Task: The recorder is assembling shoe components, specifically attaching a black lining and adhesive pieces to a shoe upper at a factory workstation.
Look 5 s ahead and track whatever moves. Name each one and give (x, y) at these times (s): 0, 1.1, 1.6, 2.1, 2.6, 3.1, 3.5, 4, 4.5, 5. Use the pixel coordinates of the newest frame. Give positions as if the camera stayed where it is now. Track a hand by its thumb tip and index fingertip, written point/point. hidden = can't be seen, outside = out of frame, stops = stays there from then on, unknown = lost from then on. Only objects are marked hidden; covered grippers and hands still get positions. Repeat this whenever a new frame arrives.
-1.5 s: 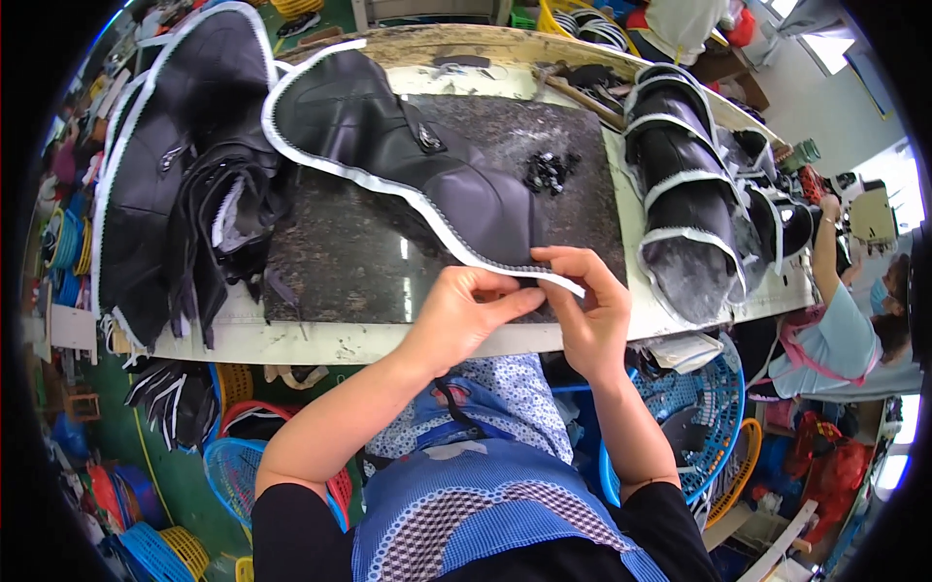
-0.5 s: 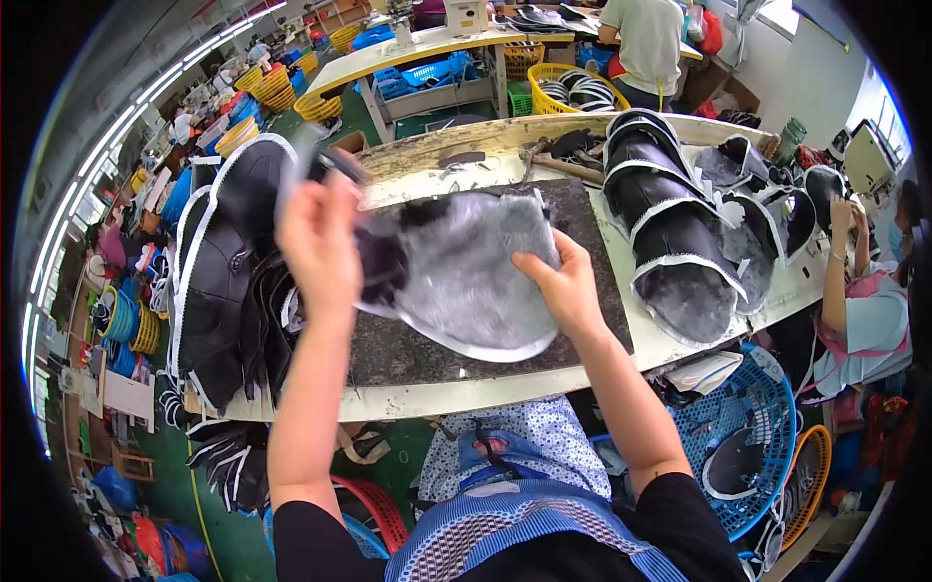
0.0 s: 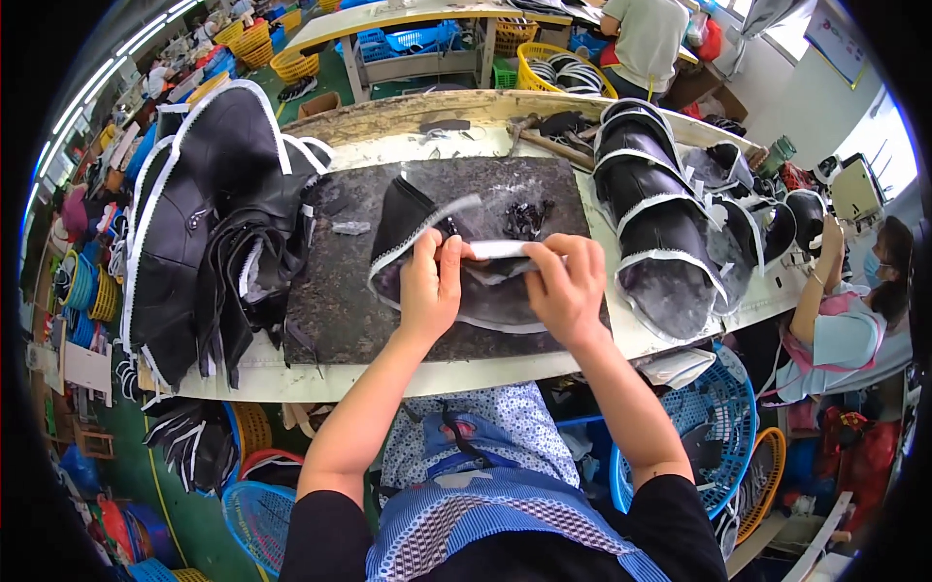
black fur-lined boot upper with white trim: (459, 255) (432, 258) (425, 264) (423, 280) (425, 292) (430, 299) (435, 302) (420, 309) (416, 328) (418, 340)
left hand: (459, 241)/(455, 248) (454, 263)/(455, 262) (441, 269)/(445, 271) (401, 341)/(399, 345) (409, 350)/(417, 353) (400, 340)/(403, 336) (416, 331)/(419, 331) (430, 333)/(432, 335) (415, 350)/(410, 347) (412, 369)/(398, 375)
right hand: (543, 266)/(533, 242) (491, 294)/(492, 296) (477, 302)/(463, 303) (438, 292)/(425, 297) (425, 301)/(415, 306) (422, 324)/(416, 310) (434, 323)/(426, 313) (454, 319)/(459, 296) (429, 323)/(439, 332) (426, 333)/(446, 330)

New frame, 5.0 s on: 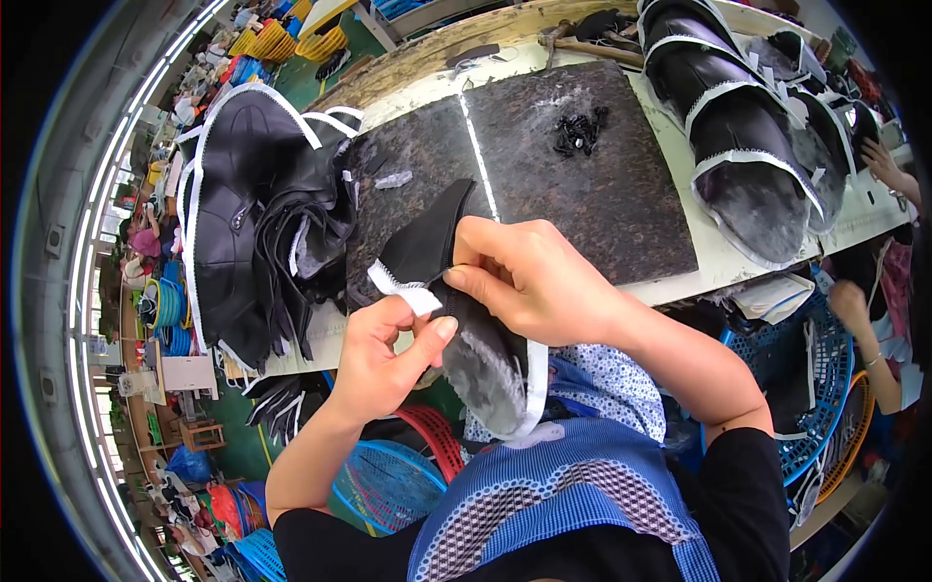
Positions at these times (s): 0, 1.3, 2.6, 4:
black fur-lined boot upper with white trim: (451, 291) (443, 300) (444, 301) (431, 340)
left hand: (451, 323)/(438, 331) (440, 349)/(440, 353) (463, 353)/(464, 343) (455, 399)/(432, 325)
right hand: (456, 283)/(479, 276) (453, 302)/(470, 308) (476, 330)/(478, 317) (425, 309)/(444, 266)

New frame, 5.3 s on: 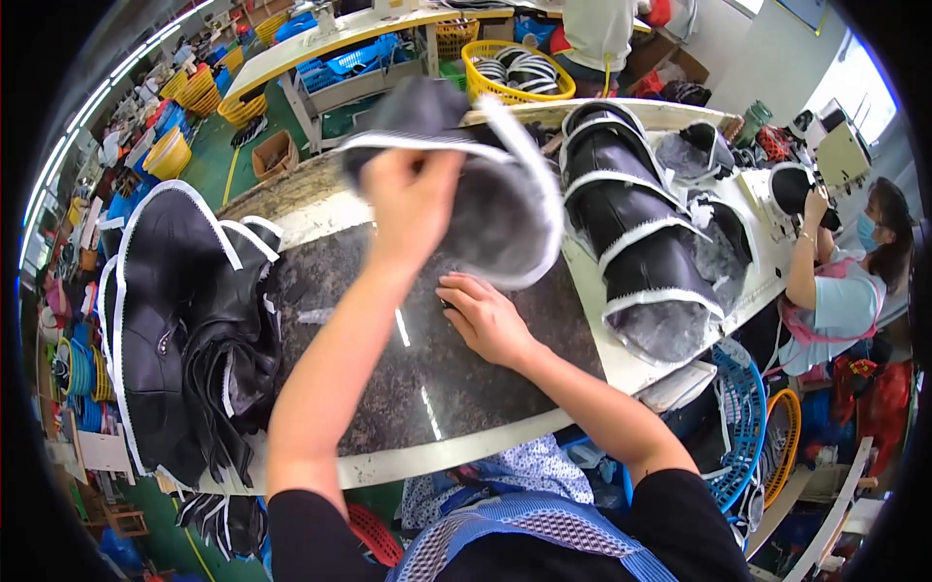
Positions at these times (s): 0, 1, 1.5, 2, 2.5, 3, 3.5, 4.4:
black fur-lined boot upper with white trim: (466, 182) (503, 183) stops
black fur-lined boot upper with white trim: (167, 313) (220, 291) (365, 308) (346, 337) stops
small black zipper slider: hidden hidden hidden hidden hidden (460, 465) (530, 456) (485, 450)
left hand: (443, 154)/(440, 165) (179, 329)/(173, 312) (412, 393)/(407, 405) (420, 446)/(420, 452) (461, 445)/(483, 448) (470, 484)/(464, 455) (493, 474)/(492, 470) (463, 446)/(477, 443)
right hand: (448, 316)/(441, 295) (472, 289)/(468, 276) (481, 275)/(474, 267) (477, 260)/(475, 252) (475, 442)/(476, 432) (469, 466)/(464, 461) (531, 454)/(533, 447) (488, 437)/(486, 438)

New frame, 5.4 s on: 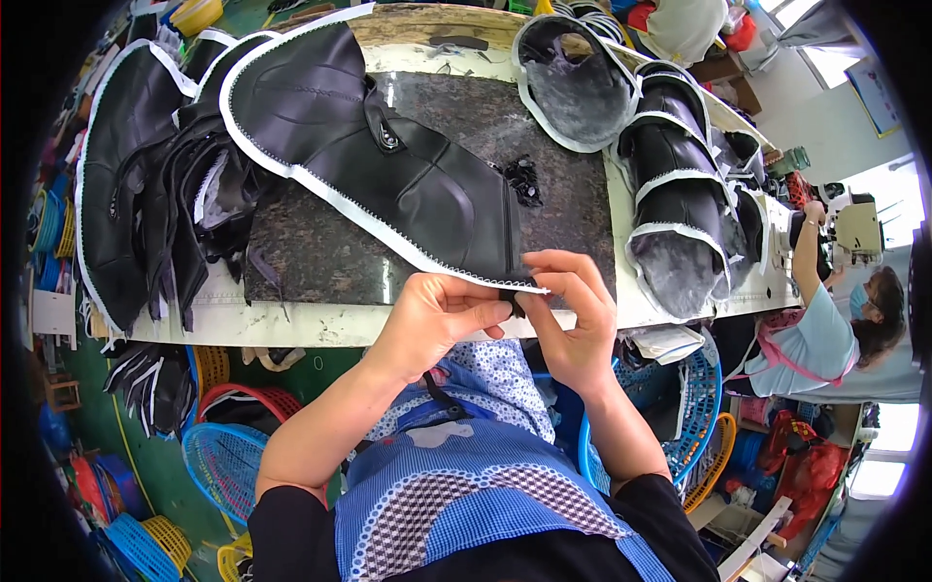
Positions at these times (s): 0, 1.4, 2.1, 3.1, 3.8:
black fur-lined boot upper with white trim: (376, 153) (293, 225) (445, 196) (402, 196) (358, 239)
right hand: (526, 300)/(533, 287) (489, 258)/(378, 240) (508, 211)/(509, 168) (478, 224)/(454, 248) (394, 225)/(376, 229)

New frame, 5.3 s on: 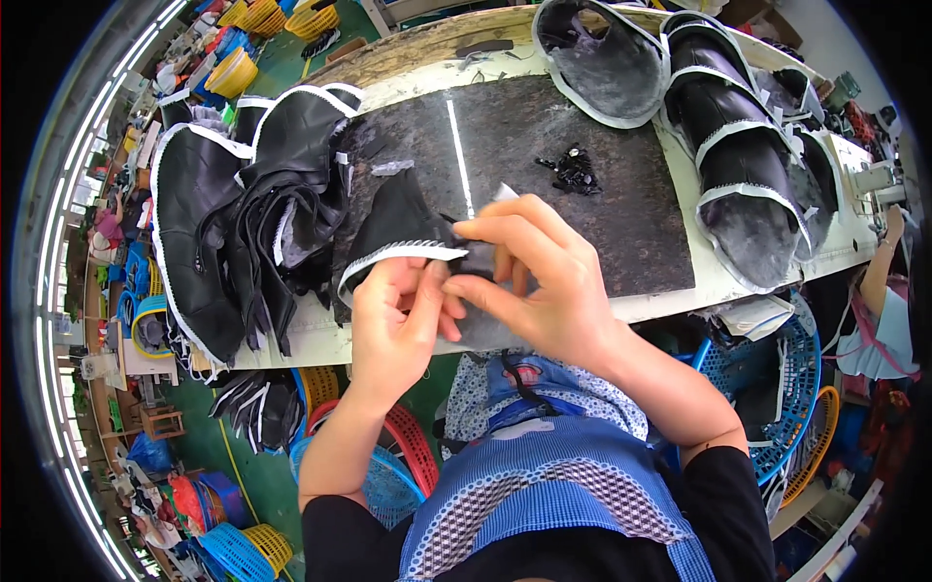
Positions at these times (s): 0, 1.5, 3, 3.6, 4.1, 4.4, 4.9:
black fur-lined boot upper with white trim: (430, 247) (442, 290) (439, 347) (440, 282) (641, 75) (633, 70) (633, 70)
black fur-lined boot upper with white trim: (192, 233) (192, 233) (192, 233) (192, 233) (192, 233) (206, 234) (364, 197)
left hand: (443, 266)/(448, 267) (447, 336)/(448, 334) (465, 395)/(435, 320) (547, 386)/(527, 321) (375, 306)/(363, 288) (206, 284)/(191, 296) (305, 245)/(308, 221)
right hand: (471, 269)/(474, 244) (476, 283)/(488, 279) (454, 307)/(469, 266) (496, 374)/(502, 211) (671, 42)/(648, 6) (653, 48)/outside (621, 195)/(610, 184)

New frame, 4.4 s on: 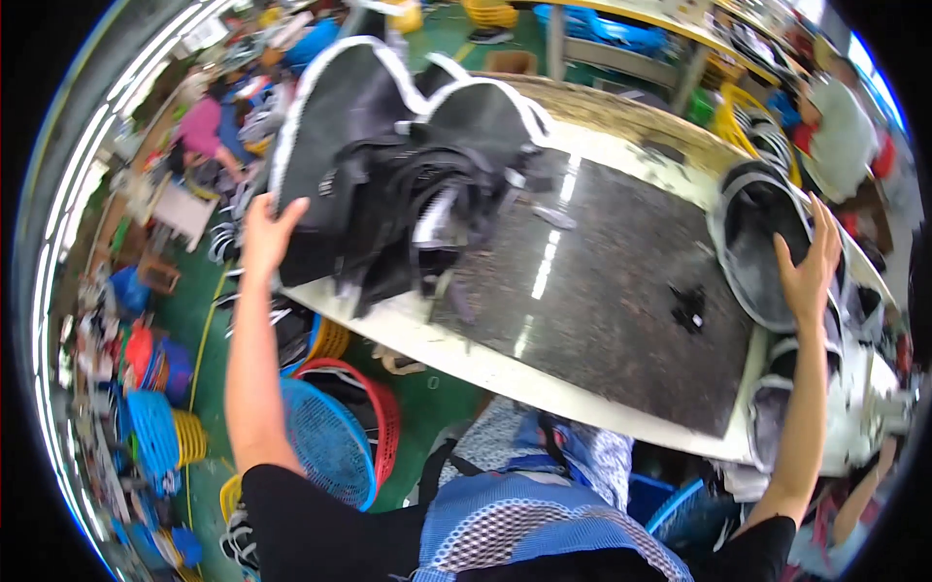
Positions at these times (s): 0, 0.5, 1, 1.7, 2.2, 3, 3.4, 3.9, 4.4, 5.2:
black fur-lined boot upper with white trim: (323, 153) (519, 226) (602, 301) (589, 297) (613, 290) (636, 300) (657, 297) (654, 298) (641, 298) (651, 192)
small black zipper slider: hidden hidden hidden (685, 411) (675, 427) (655, 455) hidden hidden hidden hidden
left hand: (301, 201)/(275, 200) (455, 241)/(461, 218) (602, 383)/(606, 343) (554, 449)/(582, 438) (613, 410)/(618, 404) (645, 430)/(647, 431) (681, 424)/(686, 417) (673, 434)/(683, 425) (672, 444)/(682, 435) unknown
right hand: (786, 237)/(811, 200) (702, 336)/(699, 324) (663, 374)/(664, 372) (694, 405)/(688, 407) (676, 453)/(669, 455) (673, 450)/(667, 446) (686, 447)/(700, 443) (687, 432)/(701, 431) (680, 441)/(685, 435) (681, 299)/(685, 261)

